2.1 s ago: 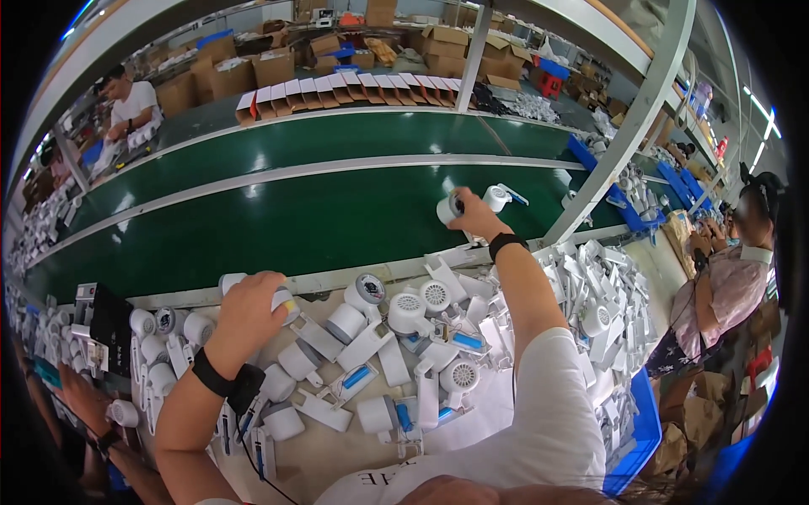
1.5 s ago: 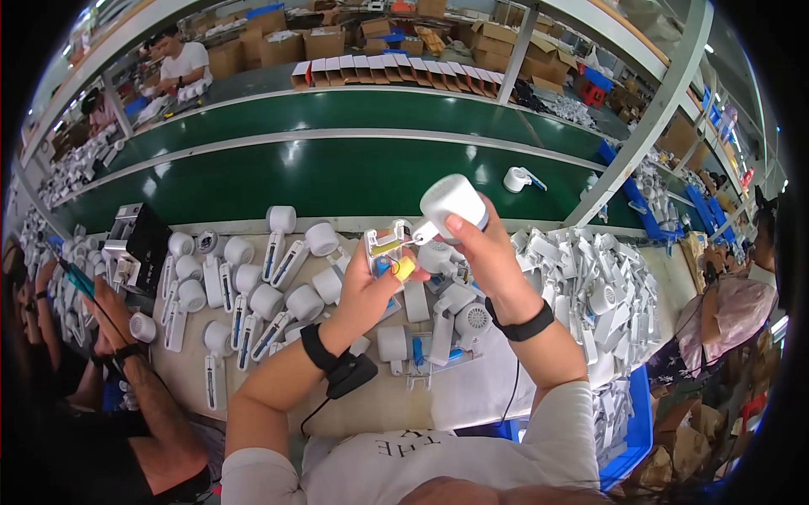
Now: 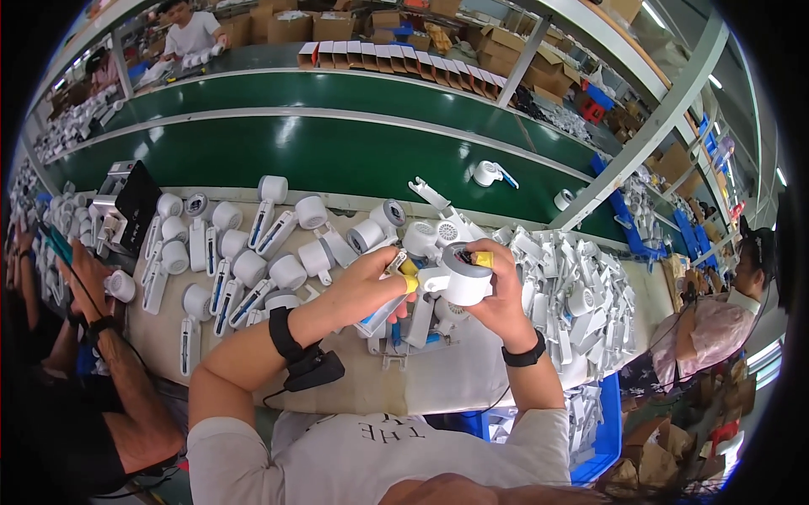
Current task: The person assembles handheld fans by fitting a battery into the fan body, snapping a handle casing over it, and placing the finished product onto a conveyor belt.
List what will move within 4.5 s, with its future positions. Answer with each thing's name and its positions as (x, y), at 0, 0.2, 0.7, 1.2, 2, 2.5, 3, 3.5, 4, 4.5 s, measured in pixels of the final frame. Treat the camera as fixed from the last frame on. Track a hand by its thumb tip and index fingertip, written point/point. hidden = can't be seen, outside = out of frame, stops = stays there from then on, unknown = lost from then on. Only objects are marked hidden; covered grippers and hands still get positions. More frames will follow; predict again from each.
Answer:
white handheld fan with blue battery: (445, 280) (440, 281) (420, 290) (382, 243) (381, 244) (386, 248) (378, 251) (357, 257) (344, 260) (357, 234)
white plastic handle casing: hidden hidden hidden (526, 239) (476, 346) (476, 317) (491, 320) (396, 279) (394, 288) (404, 274)
left hand: (407, 282)/(413, 277) (407, 287)/(405, 276) (397, 311)/(396, 290) (381, 263)/(394, 258) (378, 259)/(397, 245) (390, 263)/(398, 247) (383, 265)/(394, 249) (362, 270)/(375, 256) (358, 275)/(371, 256) (375, 255)/(379, 226)
right hand: (448, 297)/(475, 254) (447, 297)/(468, 254) (432, 304)/(427, 261) (525, 249)/(523, 235) (471, 378)/(484, 346) (459, 336)/(485, 308) (491, 319)/(483, 297) (396, 298)/(405, 260) (404, 307)/(400, 292) (406, 313)/(430, 302)

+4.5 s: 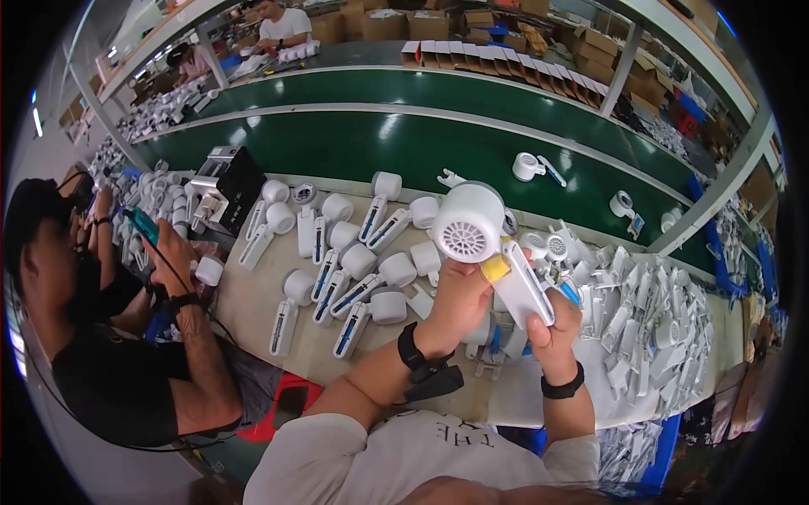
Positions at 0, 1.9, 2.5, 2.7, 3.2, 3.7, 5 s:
white handheld fan with blue battery: (484, 242) (279, 254) stops
white handheld fan with blue battery: (531, 167) (497, 162) (550, 274) (542, 275) (556, 304) (560, 300) (515, 239)
white plastic handle casing: (523, 287) (266, 279) stops
left hand: (497, 264)/(502, 236) (504, 143)/(507, 137) (524, 250)/(532, 238) (486, 236)/(513, 238) (525, 287)/(537, 280) (532, 289)/(540, 275) (526, 269)/(534, 266)
right hand: (516, 324)/(537, 315) (576, 352)/(582, 324) (537, 300)/(550, 249) (577, 304)/(563, 274) (586, 302)/(587, 261) (560, 328)/(590, 274) (564, 357)/(569, 326)

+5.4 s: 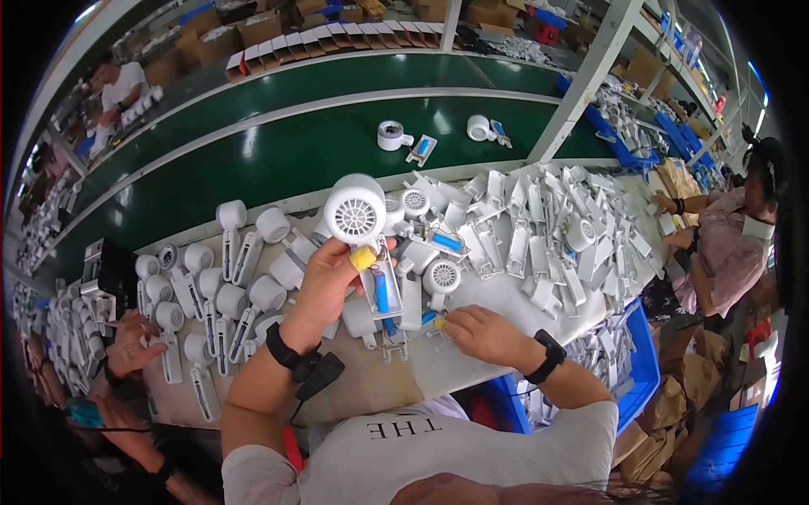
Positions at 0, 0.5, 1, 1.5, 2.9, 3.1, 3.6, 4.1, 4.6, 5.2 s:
white handheld fan with blue battery: (362, 230) (340, 229) (350, 239) (342, 247) (339, 261) (337, 272) (347, 259) (339, 268) (313, 245) (147, 305)
white plastic handle casing: (453, 328) (470, 320) (429, 285) (413, 294) (406, 294) (409, 293) (411, 281) (389, 280) (380, 266) (240, 334)
left hand: (367, 249)/(377, 231) (347, 244)/(361, 226) (366, 255)/(372, 234) (364, 260)/(363, 236) (363, 274)/(357, 243) (365, 276)/(356, 246) (368, 273)/(367, 247) (365, 273)/(358, 249) (336, 261)/(343, 232) (158, 325)/(144, 315)
right hand: (465, 339)/(446, 325) (475, 329)/(468, 293) (425, 297)/(426, 271) (401, 306)/(399, 279) (396, 314)/(403, 263) (398, 317)/(406, 263) (418, 299)/(402, 263) (384, 286)/(377, 250) (402, 283)/(408, 281) (395, 239)/(392, 228)

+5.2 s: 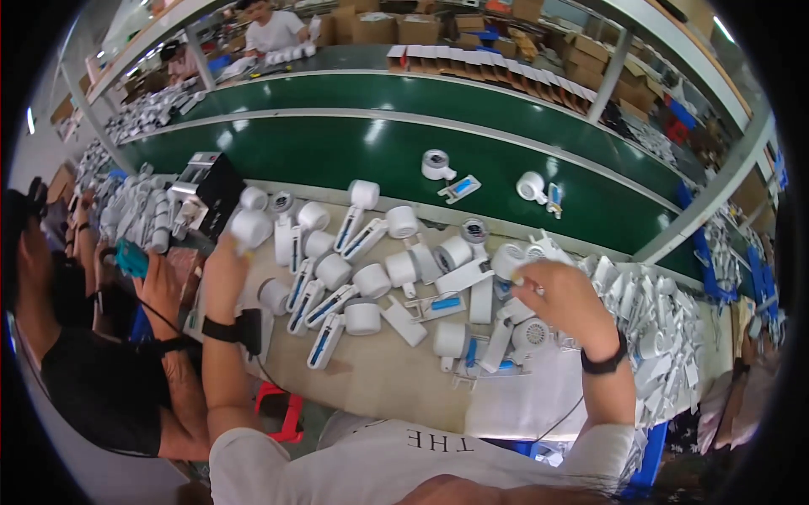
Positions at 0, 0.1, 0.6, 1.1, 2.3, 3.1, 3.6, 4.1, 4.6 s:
white handheld fan with blue battery: (248, 232) (240, 251) (251, 272) stops
white handheld fan with blue battery: (442, 170) (442, 170) (440, 169) (486, 223) (545, 317) (542, 324) (505, 260) (480, 265) (484, 291)
white plastic handle casing: (343, 306) (321, 305) (240, 297) stops
white plastic handle casing: hidden hidden hidden hidden hidden hidden (580, 314) (556, 378) (582, 354)
left hand: (249, 255)/(239, 240) (237, 269)/(230, 257) (336, 251)/(345, 244) (474, 219)/(492, 220) (503, 322)/(504, 305) (508, 337)/(507, 328) (494, 277)/(508, 274) (480, 293)/(495, 277) (492, 313)/(500, 286)
right hand: (521, 289)/(521, 278) (508, 243)/(506, 235) (464, 200)/(468, 186) (481, 276)/(501, 251) (554, 337)/(576, 297) (545, 336)/(542, 300) (567, 328)/(581, 311) (575, 386)/(568, 373) (565, 380)/(588, 349)

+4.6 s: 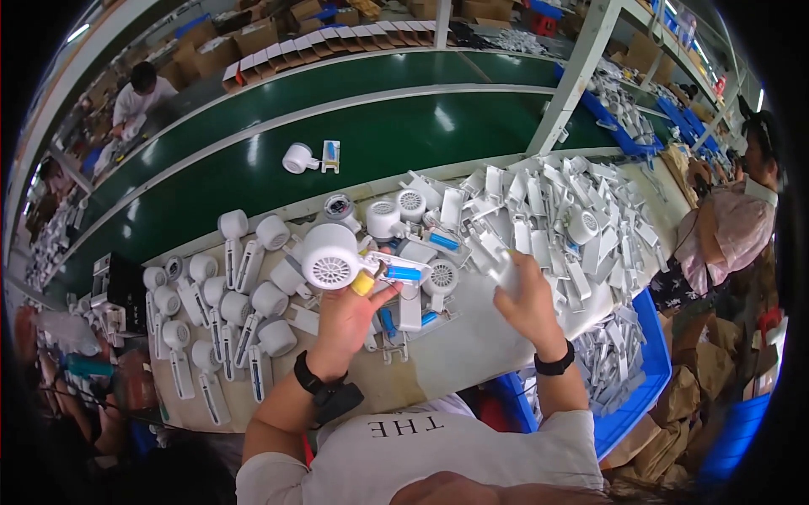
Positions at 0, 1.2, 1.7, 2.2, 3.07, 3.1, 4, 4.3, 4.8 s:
white handheld fan with blue battery: (345, 261) (334, 277) (315, 264) (311, 275) (264, 262) (241, 256) (179, 313) stops
white handheld fan with blue battery: (306, 158) (306, 158) (306, 158) (306, 158) (306, 158) (306, 158) (237, 181) (255, 165) (378, 256)
white plastic handle casing: (501, 268) (385, 320) (389, 278) (361, 281) (281, 312) (257, 305) (184, 340) stops
left hand: (368, 278)/(367, 247) (364, 292)/(357, 258) (342, 277)/(338, 249) (339, 281)/(331, 260) (279, 284)/(270, 263) (249, 282)/(239, 266) (268, 182)/(263, 177) (265, 166)/(262, 166) (327, 221)/(347, 214)
right hand: (497, 301)/(504, 260) (402, 330)/(387, 288) (404, 299)/(387, 256) (375, 293)/(355, 257) (373, 314)/(381, 298) (377, 309)/(380, 292) (414, 299)/(411, 283) (416, 290)/(412, 272) (393, 279)/(402, 206)

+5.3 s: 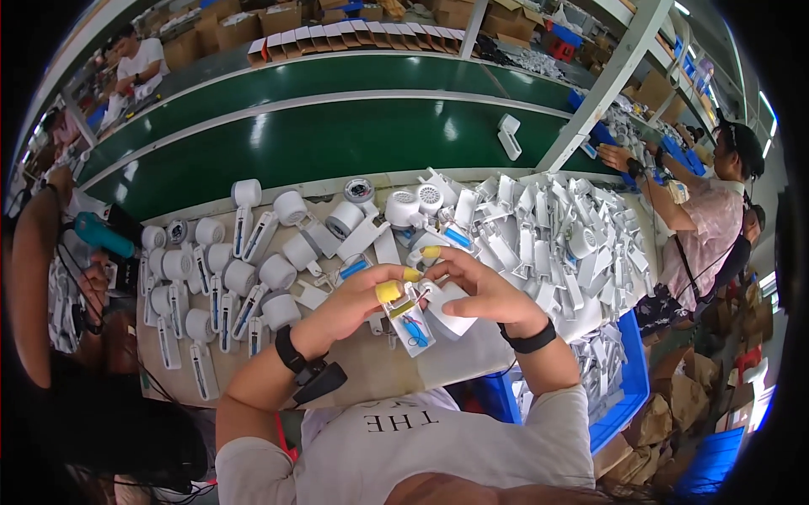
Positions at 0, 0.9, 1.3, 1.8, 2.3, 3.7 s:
white handheld fan with blue battery: (434, 313) (447, 277) (451, 271) (440, 283) (386, 270) (360, 249)
white plastic handle casing: hidden hidden hidden hidden (492, 248) (417, 296)
left hand: (399, 282)/(416, 274) (397, 267)/(408, 267) (415, 289)/(410, 271) (413, 308)/(403, 284) (398, 297)/(410, 291) (385, 271)/(383, 245)
right hand: (448, 313)/(426, 256) (470, 300)/(471, 260) (476, 288)/(475, 255) (458, 300)/(443, 260) (478, 265)/(482, 243) (425, 307)/(417, 266)

